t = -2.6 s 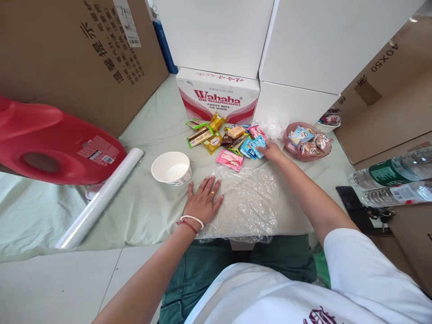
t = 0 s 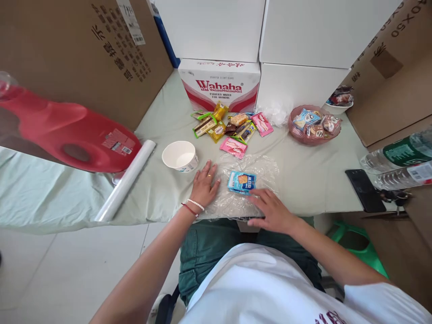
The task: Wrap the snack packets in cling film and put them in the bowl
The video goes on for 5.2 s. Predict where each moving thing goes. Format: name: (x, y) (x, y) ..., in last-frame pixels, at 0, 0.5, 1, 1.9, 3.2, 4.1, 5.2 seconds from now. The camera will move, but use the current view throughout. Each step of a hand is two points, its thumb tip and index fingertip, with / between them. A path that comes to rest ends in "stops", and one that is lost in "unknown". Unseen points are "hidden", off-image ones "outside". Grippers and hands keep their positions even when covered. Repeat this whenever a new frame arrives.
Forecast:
clear cling film sheet: (243, 188) (246, 184) (243, 178) (243, 181) (255, 189) (241, 184) (247, 179)
left hand: (218, 179)/(217, 166) (210, 208)/(218, 190) (211, 171)/(210, 175) (232, 191)/(239, 187) (256, 206)/(255, 186) (230, 219)/(240, 213) (221, 199)/(225, 198)
right hand: (249, 218)/(244, 198) (263, 197)/(256, 197) (269, 177)/(267, 176) (246, 190)/(233, 185) (273, 192)/(275, 186) (226, 190)/(234, 182) (245, 189)/(240, 187)

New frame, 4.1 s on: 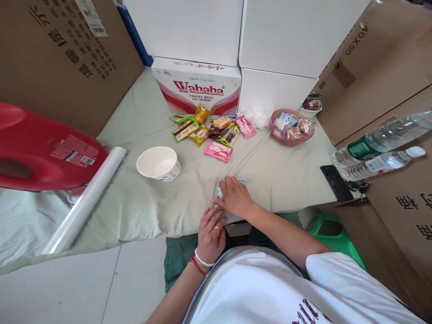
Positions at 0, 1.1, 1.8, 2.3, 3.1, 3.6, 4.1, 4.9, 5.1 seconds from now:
blue snack packets: (229, 188) (235, 183) (245, 191) (268, 156) (293, 118) stops
clear cling film sheet: (229, 188) (235, 183) (244, 191) hidden hidden hidden hidden hidden hidden
clear cling film sheet: hidden hidden hidden (261, 113) (258, 111) (251, 158) (255, 189) (242, 184) (242, 183)
left hand: (221, 226)/(231, 219) (210, 206)/(214, 204) (245, 191)/(238, 186) (200, 209)/(204, 202) (200, 211)/(205, 201) (214, 198)/(213, 189) (239, 195)/(234, 194) (204, 187)/(201, 194) (226, 194)/(228, 206)
right hand: (214, 196)/(221, 187) (234, 193)/(228, 192) (251, 186)/(246, 178) unknown

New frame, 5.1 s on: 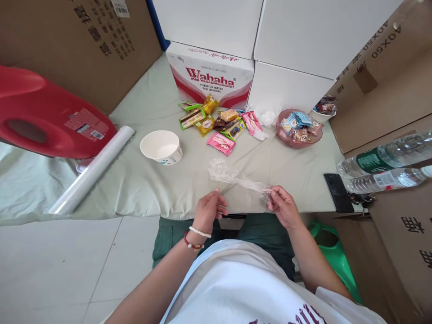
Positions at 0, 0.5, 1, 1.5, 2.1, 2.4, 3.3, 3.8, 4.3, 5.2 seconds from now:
clear cling film sheet: (238, 177) (233, 192) (227, 187) (225, 182) (232, 187) (241, 181) (229, 180) (230, 182) (239, 182) (237, 181)
left hand: (221, 186)/(221, 197) (225, 177)/(222, 182) (211, 178)/(214, 188) (200, 173)/(204, 183) (197, 178)/(194, 178) (213, 187)/(217, 178) (207, 169)/(205, 169) (213, 186)/(217, 178) (216, 202)/(210, 176) (218, 204)/(210, 176)
right hand: (272, 191)/(271, 194) (262, 205)/(261, 208) (229, 183)/(232, 183) (244, 172)/(245, 176) (253, 172)/(252, 175) (241, 178)/(247, 173) (244, 171)/(244, 169) (248, 171)/(246, 170) (266, 168)/(266, 169) (262, 174)/(263, 167)

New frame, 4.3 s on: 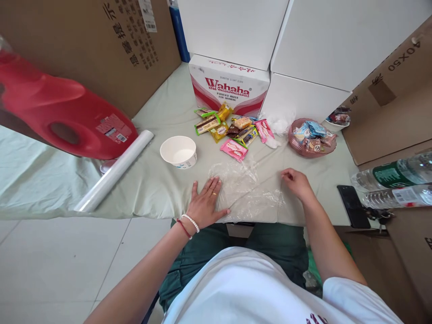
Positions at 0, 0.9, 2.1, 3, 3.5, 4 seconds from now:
dark snack packets with yellow ends: (248, 136) (248, 136) (241, 136) (241, 186) (238, 186) (246, 183)
right hand: (279, 177)/(277, 177) (274, 182)/(275, 175) (247, 134)/(243, 132) (250, 186)/(244, 183) (246, 191)/(241, 182) (254, 181)/(253, 182)

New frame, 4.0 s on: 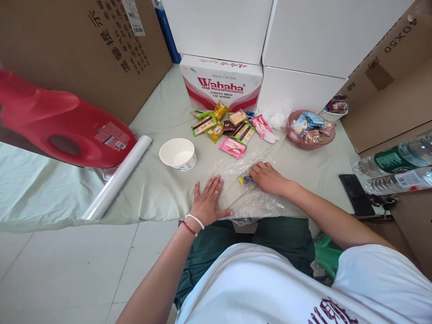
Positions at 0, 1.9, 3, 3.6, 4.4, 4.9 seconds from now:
clear cling film sheet: (248, 187) (248, 187) (249, 185) (240, 179) (246, 183) (250, 179)
yellow snack bar: hidden (237, 90) (243, 182) (243, 182) (241, 181) (245, 176)
left hand: (231, 209)/(224, 180) (231, 210)/(223, 180) (229, 213)/(229, 200) (214, 189)/(212, 190) (214, 186)/(212, 184) (240, 185)/(241, 178)
right hand: (254, 177)/(254, 178) (235, 86)/(234, 87) (272, 214)/(265, 209) (251, 159)/(246, 155) (244, 196)/(232, 198) (244, 202)/(241, 205)

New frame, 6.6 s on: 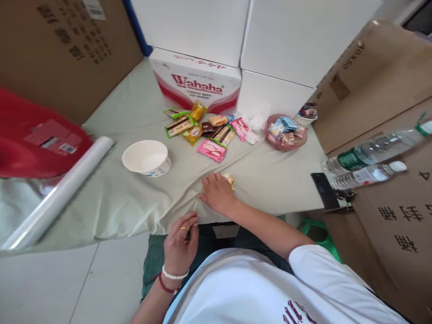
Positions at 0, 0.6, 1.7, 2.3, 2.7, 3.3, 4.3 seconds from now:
clear cling film sheet: (229, 183) (230, 195) hidden hidden hidden hidden hidden
dark snack packets with yellow ends: (229, 184) (231, 195) hidden hidden (297, 143) stops
yellow snack bar: (229, 180) (232, 196) hidden hidden (296, 141) stops
crumpled piece of cling film: (252, 137) (252, 137) (252, 137) (252, 137) (253, 135) (233, 192) (237, 194)
left hand: (196, 225)/(202, 219) (208, 204)/(200, 189) (199, 198)/(201, 193) (198, 199)/(201, 193) (200, 199)/(202, 194) (235, 194)/(228, 193) (239, 200)/(230, 189)
right hand: (200, 193)/(205, 183) (234, 185)/(229, 181) unknown

